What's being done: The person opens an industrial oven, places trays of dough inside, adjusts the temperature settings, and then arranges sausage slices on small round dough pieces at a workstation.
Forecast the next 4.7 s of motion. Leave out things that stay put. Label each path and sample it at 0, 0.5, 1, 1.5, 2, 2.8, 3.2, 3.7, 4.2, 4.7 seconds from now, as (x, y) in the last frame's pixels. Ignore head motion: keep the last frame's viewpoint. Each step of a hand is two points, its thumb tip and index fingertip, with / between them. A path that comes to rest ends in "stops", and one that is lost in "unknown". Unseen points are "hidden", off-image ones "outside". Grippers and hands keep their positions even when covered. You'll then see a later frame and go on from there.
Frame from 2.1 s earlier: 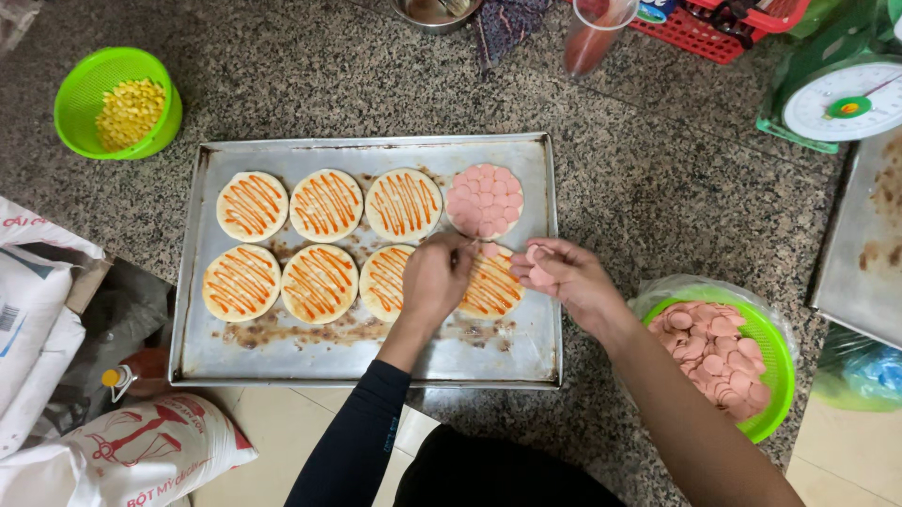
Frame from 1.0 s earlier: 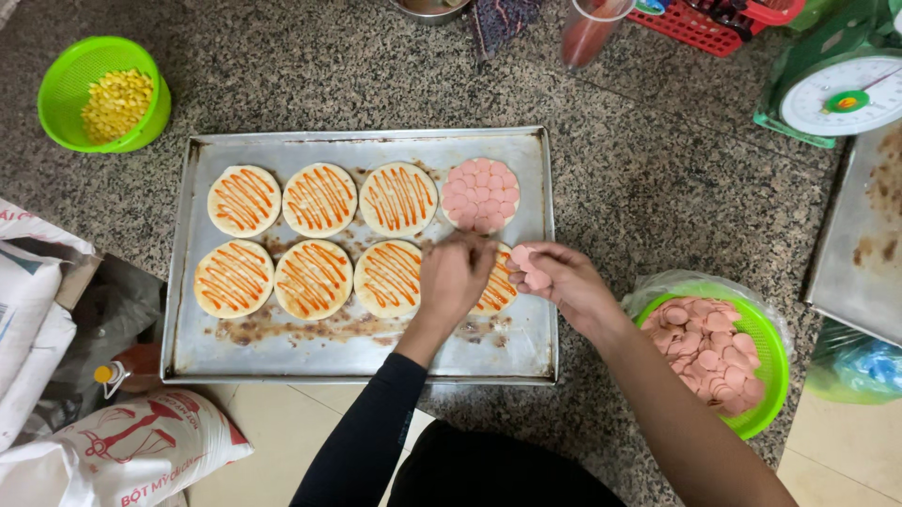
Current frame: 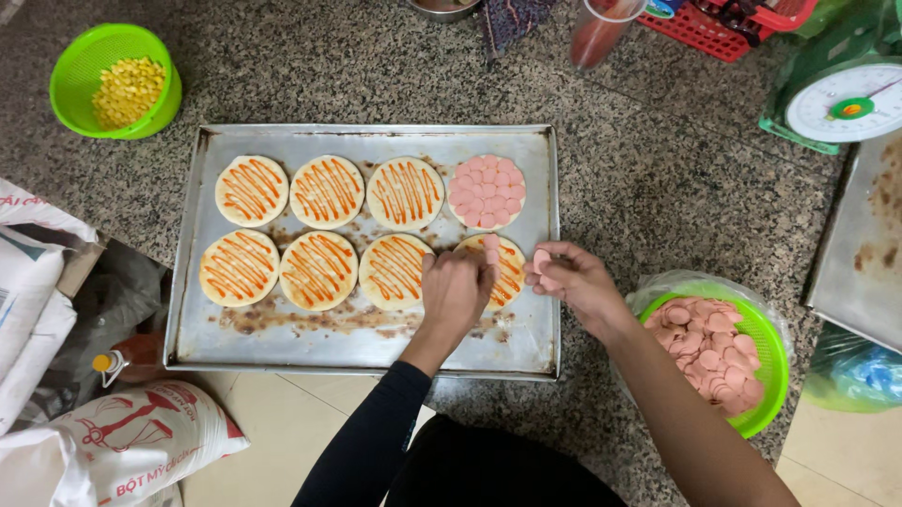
handful of sausage slices: (543, 269) (535, 272) (518, 273) (529, 263) (531, 271) (536, 276) (540, 271) (536, 273) (537, 276) (544, 265)
pink sausage slice: hidden hidden hidden hidden hidden (498, 262) (492, 272) (491, 270) (503, 291) (503, 291)
left hand: (493, 267)/(484, 272) (487, 261)/(477, 264) (503, 266)/(502, 260) (487, 279)/(481, 283) (484, 272)/(473, 275) (491, 265)/(483, 270) (496, 284)/(488, 288) (491, 275)/(480, 280) (484, 253)/(477, 255) (476, 247)/(474, 244)
right hand: (543, 261)/(537, 249) (531, 264)/(524, 262) (518, 271)/(509, 265) (529, 260)/(523, 258) (531, 257)/(521, 259) (536, 255)/(525, 259) (540, 247)/(527, 252) (535, 252)/(523, 256) (533, 261)/(525, 254) (544, 257)/(538, 245)

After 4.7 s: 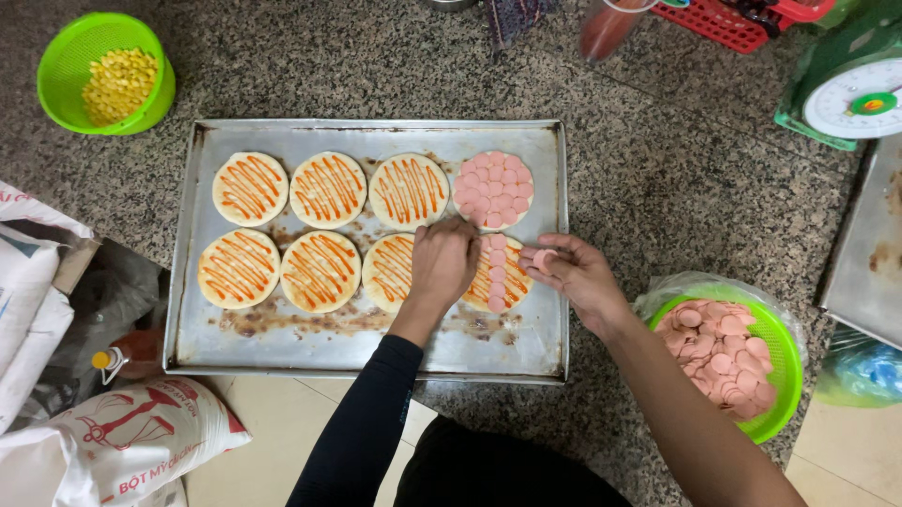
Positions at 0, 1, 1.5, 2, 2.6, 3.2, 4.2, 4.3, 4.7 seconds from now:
handful of sausage slices: (544, 262) (533, 271) (540, 258) (539, 261) (516, 263) (521, 257) (509, 258) (509, 260) (525, 261)
left hand: (476, 242)/(474, 240) (490, 253)/(488, 249) (480, 245)/(472, 248) (479, 245)/(465, 253) (504, 257)/(509, 243) (469, 262)/(460, 265) (500, 262)/(490, 262) (500, 261)/(491, 260) (450, 250)/(441, 253)
right hand: (544, 254)/(538, 242) (531, 254)/(518, 248) (540, 255)/(533, 241) (541, 246)/(533, 246) (520, 263)/(509, 253) (526, 258)/(517, 249) (514, 260)/(504, 249) (513, 261)/(503, 252) (521, 251)/(516, 249)

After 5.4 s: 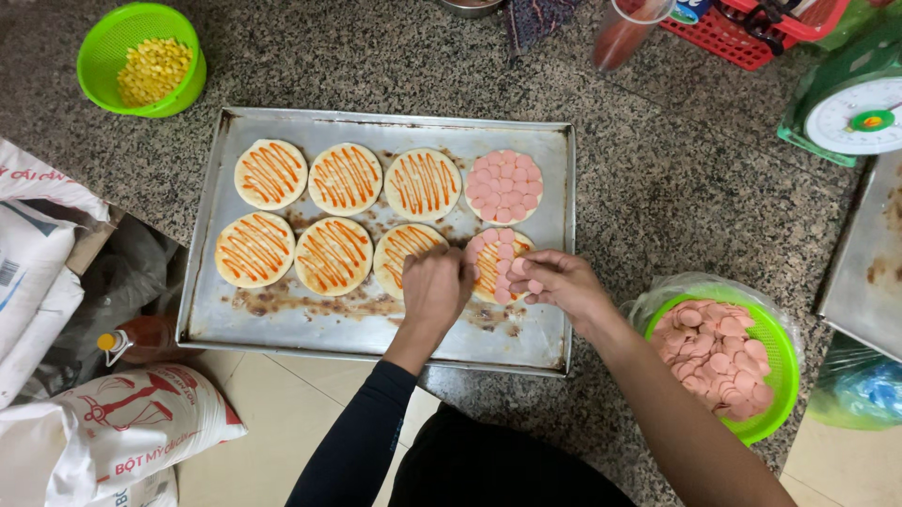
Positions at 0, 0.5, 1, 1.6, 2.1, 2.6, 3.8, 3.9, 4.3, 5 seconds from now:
left hand: (472, 260)/(461, 266) (486, 256)/(477, 263) (475, 278)/(470, 274) (499, 269)/(500, 253) (470, 272)/(463, 276) (479, 281)/(468, 285) (511, 282)/(503, 284) (540, 299)/(538, 293) (591, 314)/(589, 293) (603, 304)/(596, 279)
right hand: (525, 265)/(517, 261) (525, 272)/(516, 258) (526, 274)/(520, 266) (516, 267)/(505, 267) (520, 284)/(504, 279) (508, 296)/(492, 289) (653, 284)/(640, 276) (673, 295)/(664, 282) (633, 298)/(630, 260) (629, 263)/(623, 252)

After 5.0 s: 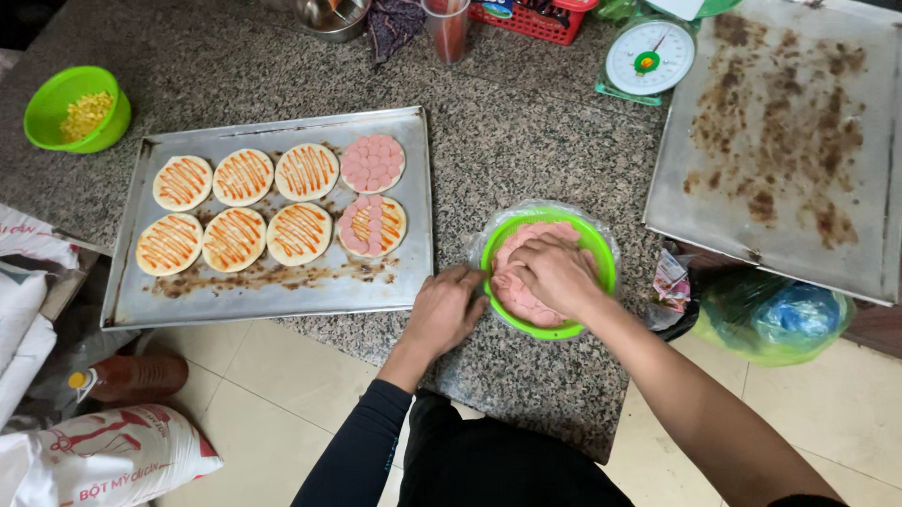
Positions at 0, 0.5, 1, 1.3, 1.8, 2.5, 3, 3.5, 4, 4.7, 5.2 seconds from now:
handful of sausage slices: hidden (527, 255) (484, 237) (486, 251) (481, 269) (470, 263) (466, 258) (464, 258) (463, 255) (454, 252) (471, 243)
left hand: (482, 301)/(481, 279) (485, 264)/(486, 250) (456, 229)/(451, 226) (431, 224)/(426, 221) (427, 235)/(422, 238) (430, 236)/(424, 235) (445, 249)/(446, 238) (432, 229)/(433, 228) (420, 247)/(417, 247) (433, 237)/(428, 244) (424, 237)/(420, 236)
right hand: (518, 272)/(516, 263) (531, 246)/(524, 237) (487, 228)/(477, 220) (482, 231)/(476, 231) (478, 252)/(472, 254) (471, 250)/(464, 248) (468, 248)/(461, 239) (460, 251)/(455, 242) (461, 246)/(460, 250) (459, 252)/(453, 250) (472, 233)/(470, 234)

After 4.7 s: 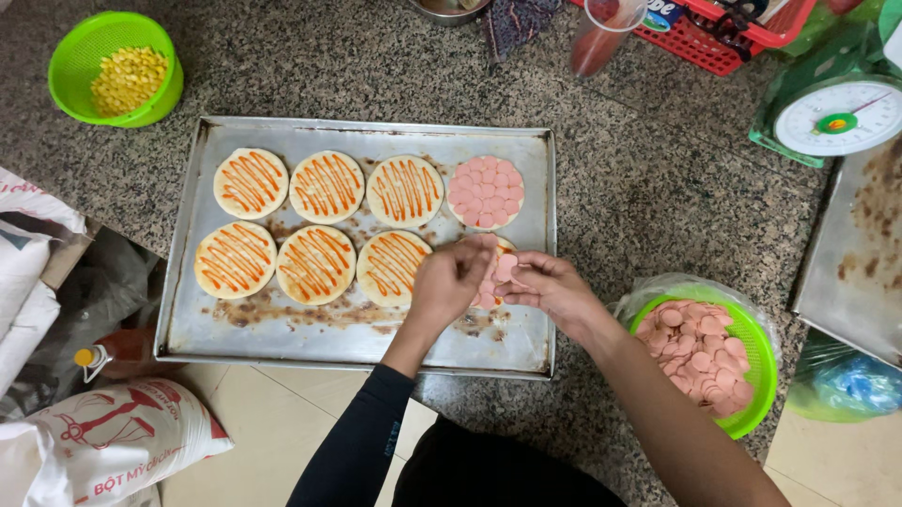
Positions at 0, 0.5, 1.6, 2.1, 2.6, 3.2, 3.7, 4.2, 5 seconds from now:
handful of sausage slices: (507, 268) (528, 256) (510, 279) (516, 277) (507, 281) (516, 276) (509, 285) (507, 289) (524, 280)
left hand: (489, 259)/(481, 266) (479, 262)/(471, 259) (469, 259)/(460, 261) (456, 262)/(450, 266) (494, 272)/(484, 274) (456, 280)/(450, 281) (474, 272)/(469, 267) (497, 285)/(496, 274) (475, 266)/(470, 264)
right hand: (516, 269)/(505, 265) (529, 245)/(524, 245) (506, 268)/(494, 264) (510, 271)/(498, 268) (504, 269)/(497, 274) (516, 272)/(502, 264) (512, 276)/(500, 281) (510, 291)/(509, 259) (521, 285)/(512, 270)

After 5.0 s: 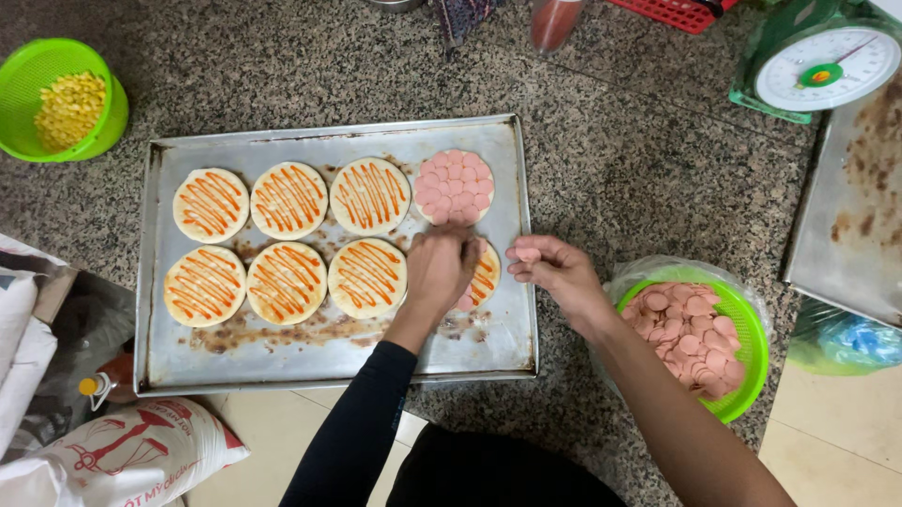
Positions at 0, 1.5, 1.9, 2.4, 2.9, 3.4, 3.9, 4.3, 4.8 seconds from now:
handful of sausage slices: (527, 255) (544, 247) (540, 249) (534, 254) (518, 257) (528, 261) (534, 259) (524, 263) (515, 266)
left hand: (476, 244)/(470, 242) (467, 244)/(462, 239) (485, 255)/(483, 258) (483, 253)/(482, 259) (495, 251)/(491, 252) (480, 253)/(479, 244) (493, 265)/(493, 267) (490, 264)/(491, 263) (486, 261)/(485, 261)
right hand: (525, 260)/(515, 245) (556, 237)/(541, 240) (542, 247)/(535, 244) (536, 250)/(529, 245) (523, 265)/(512, 251) (529, 261)/(518, 253) (534, 262)/(528, 248) (528, 262)/(521, 254) (524, 267)/(516, 246)

